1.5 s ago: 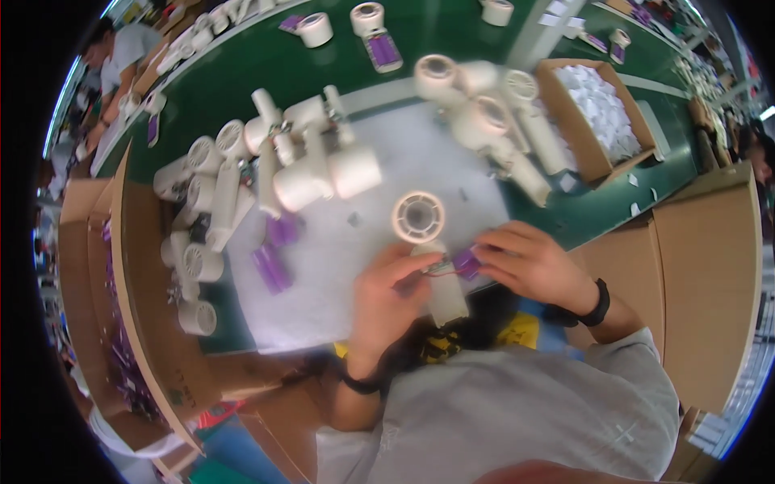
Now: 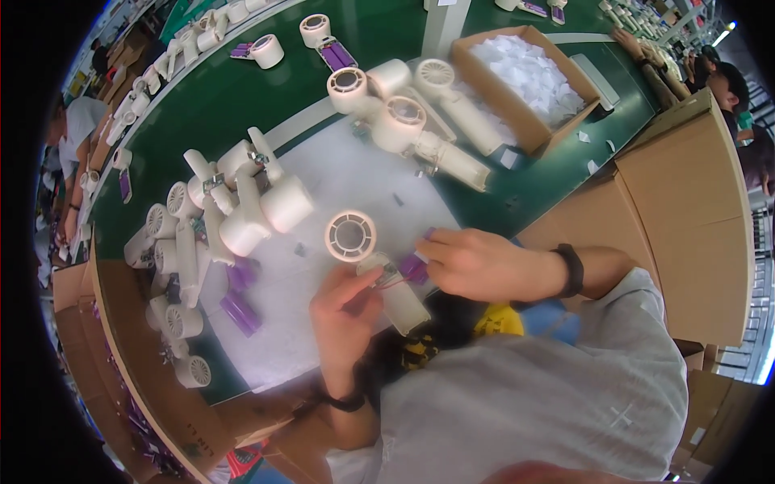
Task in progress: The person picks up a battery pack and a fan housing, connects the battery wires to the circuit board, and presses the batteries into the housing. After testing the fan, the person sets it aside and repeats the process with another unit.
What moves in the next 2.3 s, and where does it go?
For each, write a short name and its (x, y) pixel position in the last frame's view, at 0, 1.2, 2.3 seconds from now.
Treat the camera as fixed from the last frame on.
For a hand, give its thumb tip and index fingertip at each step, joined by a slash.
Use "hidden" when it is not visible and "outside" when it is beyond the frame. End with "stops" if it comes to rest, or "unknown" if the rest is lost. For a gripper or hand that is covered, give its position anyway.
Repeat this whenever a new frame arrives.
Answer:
purple battery pack: (414, 267) (425, 255) (456, 287)
white fan housing: (373, 269) (383, 258) (390, 258)
left hand: (373, 295)/(376, 269) (379, 284)/(383, 258) (398, 282)/(395, 254)
right hand: (455, 277)/(455, 268) (450, 248)/(431, 222) (482, 310)/(427, 266)

